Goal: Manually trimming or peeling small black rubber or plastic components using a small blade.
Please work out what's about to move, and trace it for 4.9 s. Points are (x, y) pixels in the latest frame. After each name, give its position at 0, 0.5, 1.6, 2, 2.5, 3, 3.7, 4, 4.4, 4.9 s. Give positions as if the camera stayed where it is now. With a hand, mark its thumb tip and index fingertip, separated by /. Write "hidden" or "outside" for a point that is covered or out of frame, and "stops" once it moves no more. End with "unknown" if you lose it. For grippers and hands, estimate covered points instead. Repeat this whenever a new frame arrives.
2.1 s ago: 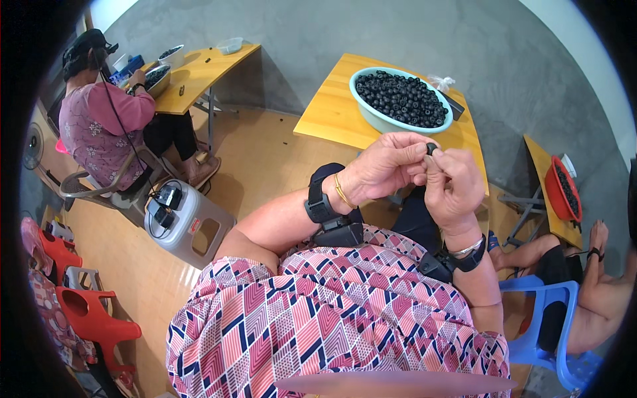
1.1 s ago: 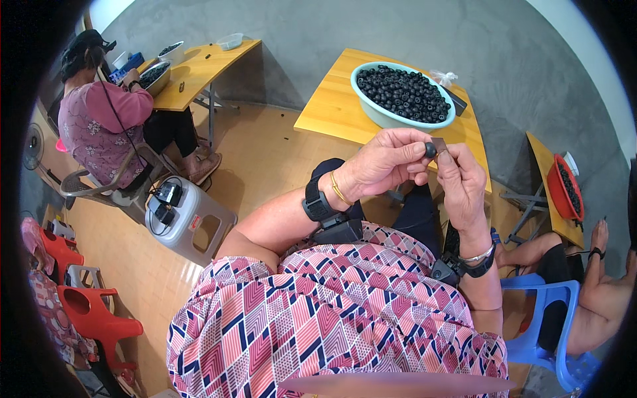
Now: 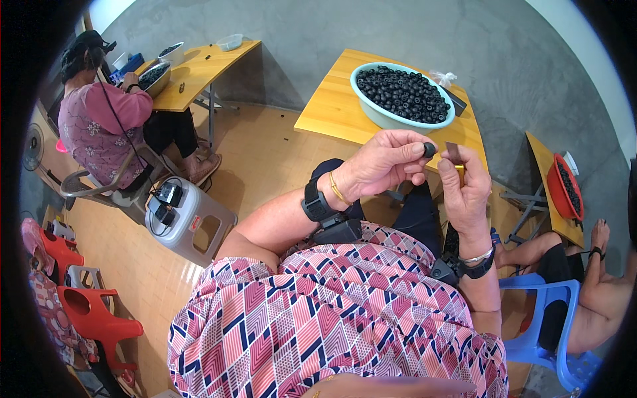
small blade with yellow handle: (455, 159) (448, 171) (451, 172) (438, 172) (461, 183) (495, 242) (482, 188) (467, 174) (465, 172) (475, 174)
small black rubber component: (429, 150) (434, 151) (433, 157) (434, 150) (456, 172) hidden hidden hidden hidden hidden
small black rubber component: hidden hidden hidden hidden hidden hidden (413, 125) (434, 159) (444, 163) (442, 167)
left hand: (417, 145)/(431, 149) (422, 146)/(434, 152) (422, 152)/(436, 157) (423, 144)/(431, 153) (435, 170)/(438, 182) (395, 133)/(385, 129) (410, 128)/(416, 125) (428, 164)/(436, 157) (437, 170)/(449, 160) (439, 173)/(449, 168)
right hand: (443, 161)/(446, 152) (435, 163)/(439, 157) (432, 165)/(438, 156) (426, 164)/(433, 161) (451, 179)/(455, 168) (490, 238)/(495, 235) (471, 189)/(467, 189) (454, 173)/(455, 174) (445, 171)/(450, 168) (452, 176)/(461, 163)

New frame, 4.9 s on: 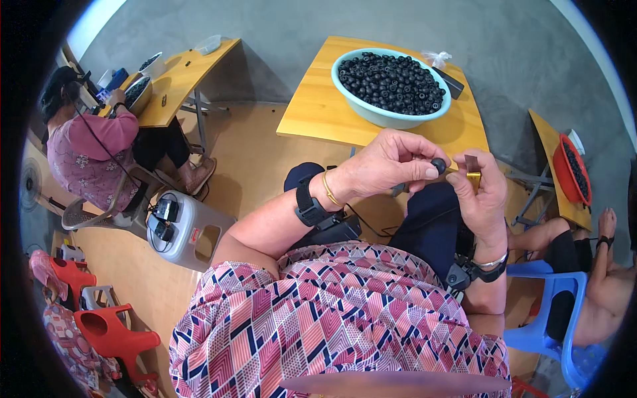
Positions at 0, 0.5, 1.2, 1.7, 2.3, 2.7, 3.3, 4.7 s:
small blade with yellow handle: (473, 172) (456, 179) (456, 174) (452, 181) (456, 153) (439, 153) (433, 155) (448, 170)
small black rubber component: (438, 166) (438, 174) (434, 160) (434, 159) (426, 155) (427, 158) (425, 155) (428, 162)
left hand: (434, 173)/(445, 166) (431, 172)/(436, 171) (425, 163)/(435, 161) (427, 160)/(437, 158) (418, 154)/(431, 156) stops
right hand: (449, 175)/(458, 160) (434, 185)/(435, 163) (435, 169)/(439, 157) (438, 170)/(441, 161) (454, 161)/(446, 162) (442, 159)/(435, 168) (435, 158)/(430, 172) (429, 170)/(432, 157)

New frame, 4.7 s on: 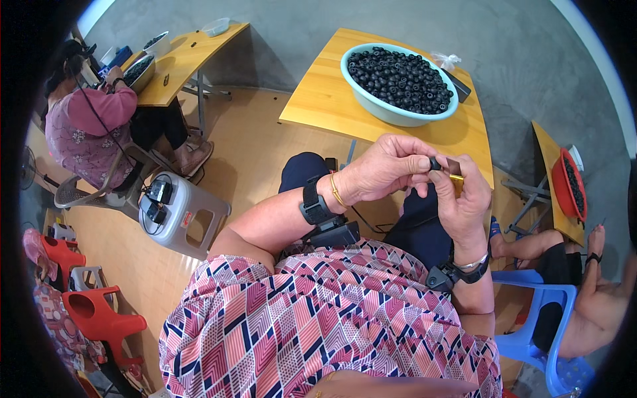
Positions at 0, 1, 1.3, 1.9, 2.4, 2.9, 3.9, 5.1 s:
small blade with yellow handle: (455, 174) (447, 162) (442, 159) (442, 159) (433, 163) (448, 184) (491, 214) (455, 161)
left hand: (425, 160)/(438, 160) (424, 155)/(437, 155) (423, 155)/(436, 155) (423, 155)/(436, 156) (421, 155)/(434, 156) (427, 165)/(431, 172) (407, 105)/(400, 102) (425, 149)/(440, 130)
right hand: (435, 172)/(440, 160) (450, 168)/(442, 170) (444, 166)/(431, 171) (441, 165)/(431, 172) (432, 169)/(425, 175) (432, 179)/(438, 163) (486, 209)/(493, 204) (433, 162)/(443, 150)

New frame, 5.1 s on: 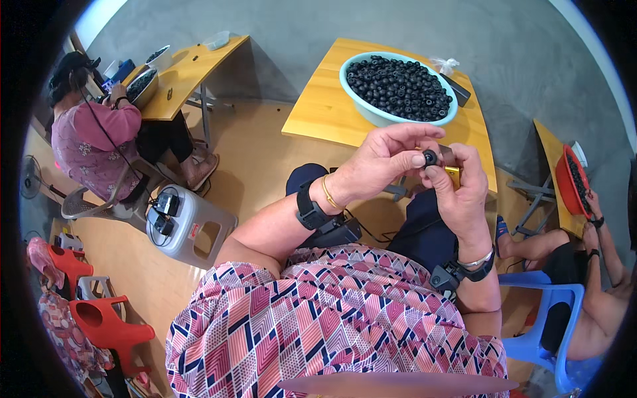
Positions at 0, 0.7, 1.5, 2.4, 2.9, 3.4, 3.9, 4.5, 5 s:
small blade with yellow handle: (450, 165) (448, 169) (447, 174) (454, 173) (440, 158) (440, 155) (431, 155) (430, 153) (428, 159)
left hand: (420, 155)/(435, 136) (423, 166)/(431, 166) (420, 165)/(431, 162) (419, 157)/(432, 158) (419, 156)/(432, 158) (411, 154)/(429, 156) stops
right hand: (429, 167)/(438, 155) (428, 176)/(434, 157) (432, 168)/(437, 163) (441, 169)/(447, 162) (443, 164)/(433, 173) (440, 163)/(436, 172) (432, 163)/(425, 171) (432, 161)/(428, 170) (431, 165)/(427, 175)

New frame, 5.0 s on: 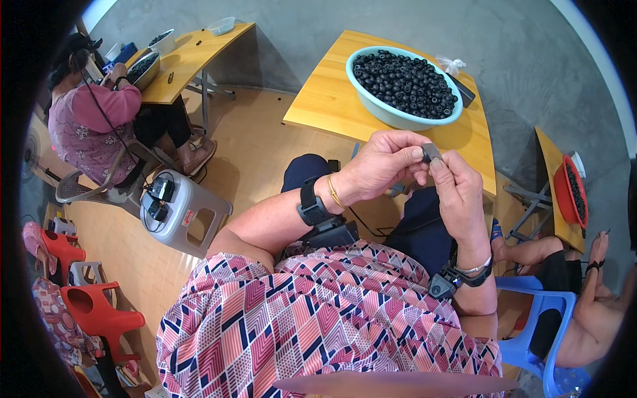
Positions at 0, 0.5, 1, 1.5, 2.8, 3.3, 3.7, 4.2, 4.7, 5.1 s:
small blade with yellow handle: (433, 156) (455, 163) (447, 171) (438, 177) (432, 155) (431, 155) (424, 157) (441, 169) (444, 174) (435, 177)
right hand: (436, 163)/(431, 173) (441, 165)/(440, 164) (428, 164)/(432, 155) (425, 168)/(430, 160) (437, 162)/(427, 172) (433, 161)/(423, 171) (426, 164)/(418, 176) (423, 170)/(427, 152) (429, 164)/(434, 160) (417, 170)/(423, 164)

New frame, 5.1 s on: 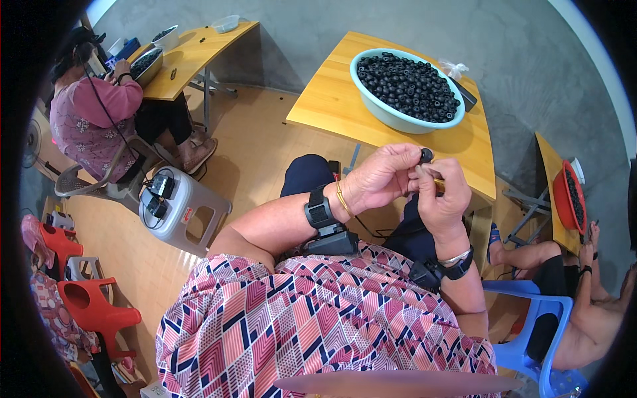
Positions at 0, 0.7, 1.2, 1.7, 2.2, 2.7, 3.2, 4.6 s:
small blade with yellow handle: (436, 181) (478, 183) (492, 221) (492, 215) (487, 198) (463, 170) (464, 172) (454, 176)
small black rubber component: (426, 155) (470, 167) hidden hidden hidden hidden hidden hidden
small black rubber component: hidden hidden hidden hidden hidden (437, 154) (438, 159) (437, 172)
left hand: (413, 152)/(426, 158) (428, 157)/(433, 164) (411, 113)/(408, 108) (402, 105)/(403, 106) (428, 98)/(424, 105) (427, 144)/(440, 157) (430, 151)/(441, 159) (428, 169)/(437, 174)
right hand: (419, 173)/(425, 168) (466, 171)/(474, 163) (484, 218)/(488, 215) (483, 214)/(484, 212) (476, 199)/(476, 198) (440, 170)/(450, 150) (442, 171)/(450, 164) (432, 181)/(436, 165)

